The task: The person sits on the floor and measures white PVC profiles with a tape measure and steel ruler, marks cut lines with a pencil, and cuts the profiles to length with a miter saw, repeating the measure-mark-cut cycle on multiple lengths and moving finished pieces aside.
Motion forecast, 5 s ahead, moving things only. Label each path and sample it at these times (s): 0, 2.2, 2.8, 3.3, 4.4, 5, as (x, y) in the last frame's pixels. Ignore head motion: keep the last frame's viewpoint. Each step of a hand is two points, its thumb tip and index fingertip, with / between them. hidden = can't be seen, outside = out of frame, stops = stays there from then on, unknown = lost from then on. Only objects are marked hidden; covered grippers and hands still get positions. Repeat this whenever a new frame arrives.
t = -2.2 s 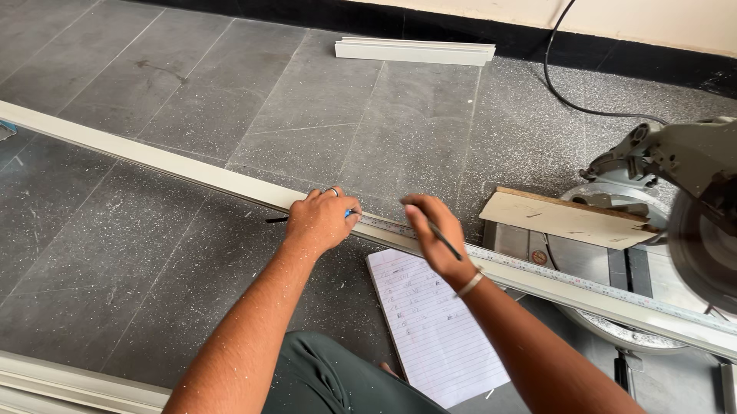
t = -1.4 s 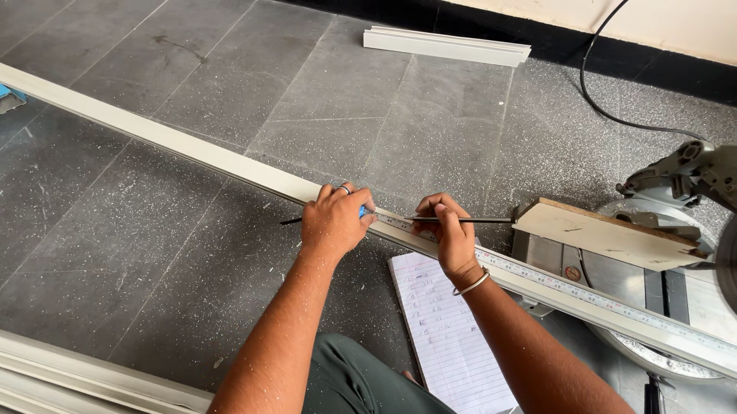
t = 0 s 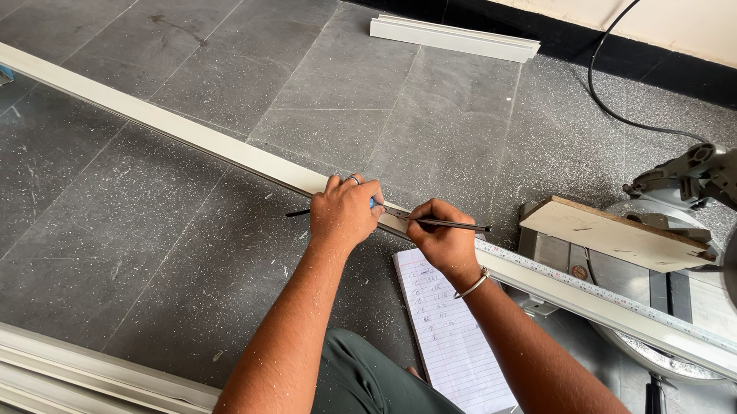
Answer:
long white PVC profile: (299, 178) (420, 235) (413, 231) (425, 232) (473, 254) (473, 254)
black pencil: (451, 224) (545, 299) (559, 303) (567, 328) (493, 412) outside
blue tape measure: (371, 204) (334, 195) (359, 201) (383, 218) (463, 371) (465, 382)
left hand: (381, 211)/(374, 205) (360, 203)/(354, 194) (371, 204)/(363, 200) (395, 224)/(390, 213) (462, 383)/(444, 366) (462, 355)/(461, 318)
right hand: (411, 222)/(413, 220) (549, 280)/(547, 270) (556, 280)/(558, 269) (558, 300)/(561, 283) (482, 395)/(484, 379) (592, 397)/(579, 377)

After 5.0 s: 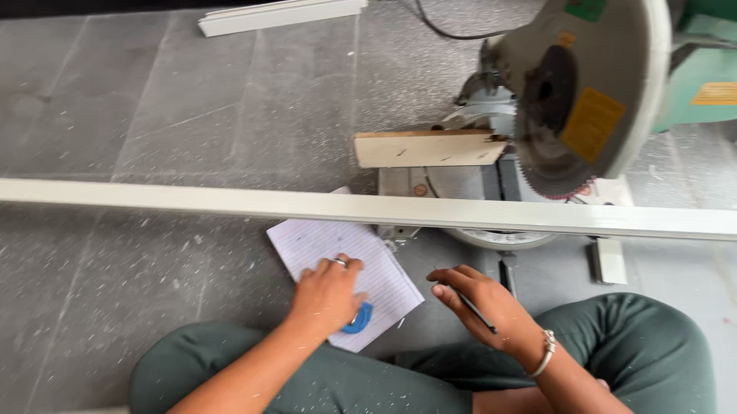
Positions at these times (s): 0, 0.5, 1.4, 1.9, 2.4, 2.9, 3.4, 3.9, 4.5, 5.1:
long white PVC profile: (346, 208) (440, 218) (482, 226) (418, 215) (337, 199) (408, 186) (411, 180) stops
black pencil: (472, 308) outside outside (672, 226) (557, 224) (697, 201) (701, 189) (477, 301) (598, 239) (598, 239)
left hand: (359, 296)/(351, 265) (294, 229)/(296, 182) (334, 221)/(333, 187) (369, 216)/(374, 204) (399, 218)/(402, 181) (346, 199)/(326, 166) (354, 198)/(330, 168) (356, 195)/(333, 167) (352, 193)/(334, 162) (349, 194)/(329, 162)
right hand: (441, 290)/(438, 278) outside outside (611, 220)/(666, 199) (533, 219)/(543, 197) (652, 206)/(663, 171) (675, 184)/(688, 154) (470, 281)/(451, 269) (544, 188)/(547, 165) (539, 186)/(536, 168)

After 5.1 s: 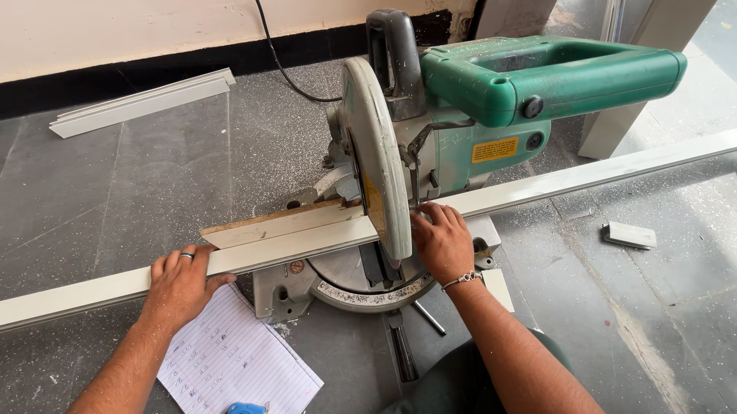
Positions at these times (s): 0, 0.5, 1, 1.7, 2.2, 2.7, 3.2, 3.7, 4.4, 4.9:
long white PVC profile: (311, 241) (311, 241) (311, 241) (305, 241) (290, 243) stops
green and grey miter saw: (428, 136) (428, 136) (428, 136) (425, 146) (423, 162) (423, 167) (422, 171) (419, 169) (421, 170) (420, 162)
left hand: (237, 278)/(212, 248) (238, 276)/(214, 250) (243, 274)/(213, 254) (240, 272)/(207, 250) (237, 273)/(204, 249) (238, 273)/(206, 254) (249, 269)/(210, 253) (250, 268)/(209, 249) (250, 268)/(214, 249) (245, 270)/(209, 250)
right hand: (419, 231)/(411, 215) (416, 231)/(413, 215) (417, 227)/(412, 211) (480, 175)/(532, 137) (489, 193)/(514, 161) (493, 202)/(513, 168) (477, 209)/(514, 177) (487, 204)/(508, 169) (491, 200)/(508, 163) (488, 194)/(508, 155)

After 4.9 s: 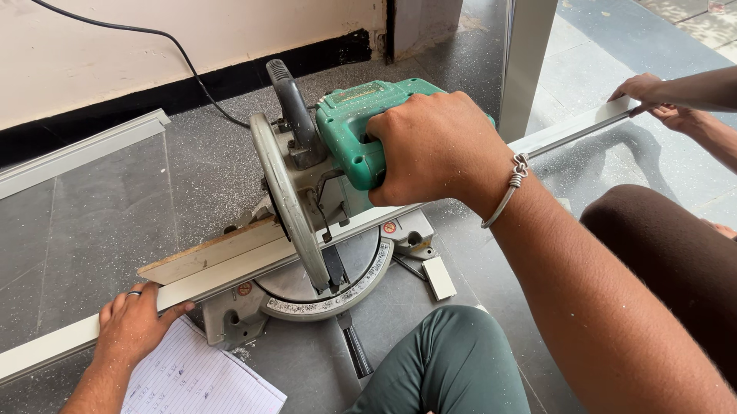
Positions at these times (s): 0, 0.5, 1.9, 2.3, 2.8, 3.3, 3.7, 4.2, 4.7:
green and grey miter saw: (325, 173) (325, 173) (345, 164) (345, 163) (334, 169) (322, 176) (316, 175) (314, 174) (320, 180)
left hand: (199, 302)/(160, 289) (198, 304)/(159, 289) (187, 314)/(165, 286) (187, 315)/(165, 285) (191, 311)/(172, 285) (185, 313)/(163, 288) (181, 313)/(157, 291) (179, 314)/(156, 290) (189, 309)/(159, 288)
right hand: (386, 190)/(399, 154) (387, 189)/(397, 152) (406, 191)/(403, 136) (406, 193)/(403, 136) (399, 188)/(399, 147) (389, 191)/(399, 160) (389, 193)/(397, 158) (386, 191)/(395, 155) (391, 200)/(397, 166)

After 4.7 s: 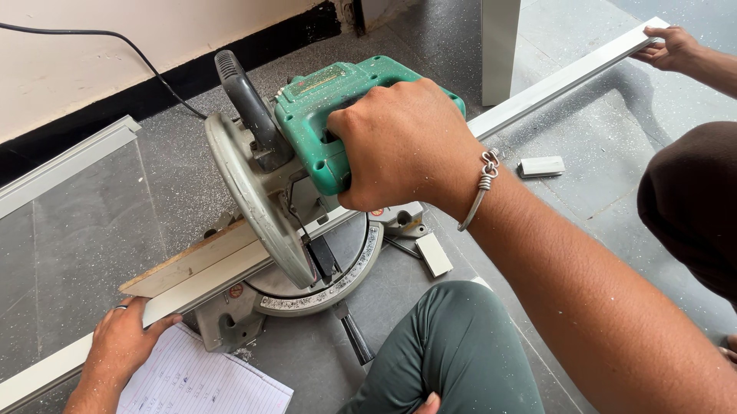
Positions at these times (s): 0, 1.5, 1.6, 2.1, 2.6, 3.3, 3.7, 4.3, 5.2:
green and grey miter saw: (290, 173) (287, 169) (286, 167) (292, 175) (283, 162) (286, 171) (288, 173) (301, 189) (316, 198)
right hand: (364, 186)/(366, 148) (360, 179)/(364, 140) (358, 176)/(362, 137) (367, 189)/(367, 151) (351, 159)/(359, 124) (362, 180)/(364, 149) (365, 183)/(365, 148) (370, 210)/(374, 174) (382, 235)/(377, 195)

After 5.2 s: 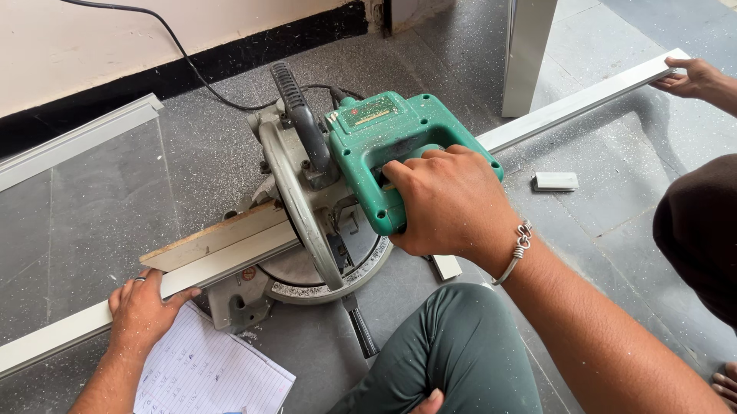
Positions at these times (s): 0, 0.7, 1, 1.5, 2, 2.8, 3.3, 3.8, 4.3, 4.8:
long white PVC profile: (236, 256) (190, 279) (171, 285) (146, 298) (93, 333) stops
shorter white PVC profile: hidden (535, 120) (535, 120) (535, 120) (535, 120) (509, 268) outside outside outside outside
black pencil: (414, 248) (414, 248) (414, 248) (408, 245) (424, 246) (619, 278) (517, 340) (457, 359) (449, 355) (456, 339)
green and grey miter saw: (336, 190) (340, 166) (326, 121) (337, 130) stops
left hand: (206, 290)/(170, 277) (210, 287)/(176, 267) (197, 293)/(166, 269) (190, 305)/(135, 279) (309, 344)/(291, 323) (487, 285)/(478, 273) outside/(304, 402) outside stops
right hand: (405, 230)/(404, 191) (402, 196)/(404, 153) (392, 109)/(397, 49) (413, 258)/(422, 249) (437, 256)/(448, 256) (647, 285)/(635, 279) (509, 326)/(495, 324) (431, 362)/(432, 356) (426, 363)/(427, 357) (431, 351)/(434, 346)

